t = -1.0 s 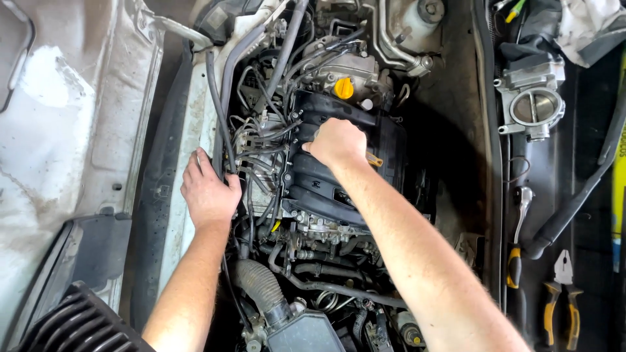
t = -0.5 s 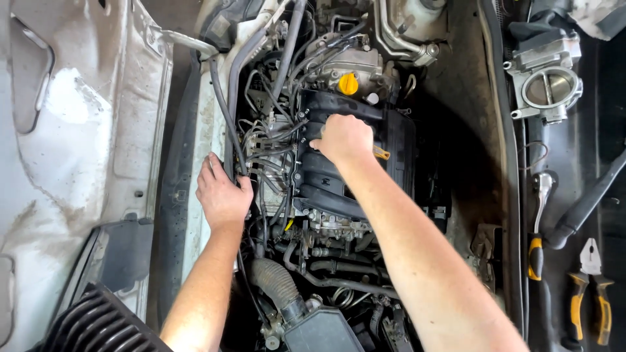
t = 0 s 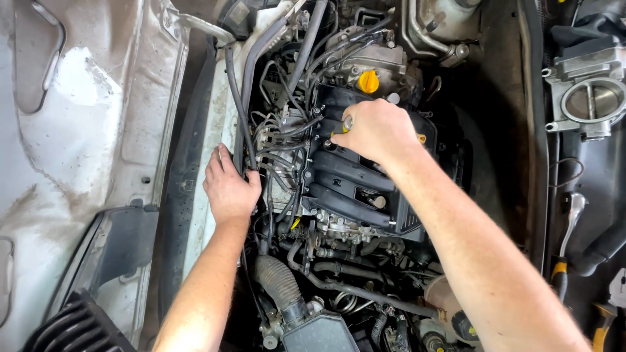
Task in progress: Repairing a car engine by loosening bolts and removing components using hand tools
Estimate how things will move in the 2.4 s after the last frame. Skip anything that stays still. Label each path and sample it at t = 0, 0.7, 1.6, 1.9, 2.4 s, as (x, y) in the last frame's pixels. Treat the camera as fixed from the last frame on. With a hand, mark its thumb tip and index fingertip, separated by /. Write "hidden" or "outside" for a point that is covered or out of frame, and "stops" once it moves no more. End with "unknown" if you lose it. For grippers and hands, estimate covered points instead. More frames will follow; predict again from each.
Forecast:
yellow-handled screwdriver: (345, 126) (323, 160) (320, 165) (323, 167) (316, 168)
right hand: (335, 142)/(346, 129) (319, 171)/(325, 156) (315, 177)/(325, 160) (310, 176)/(334, 174) (315, 182)/(327, 170)

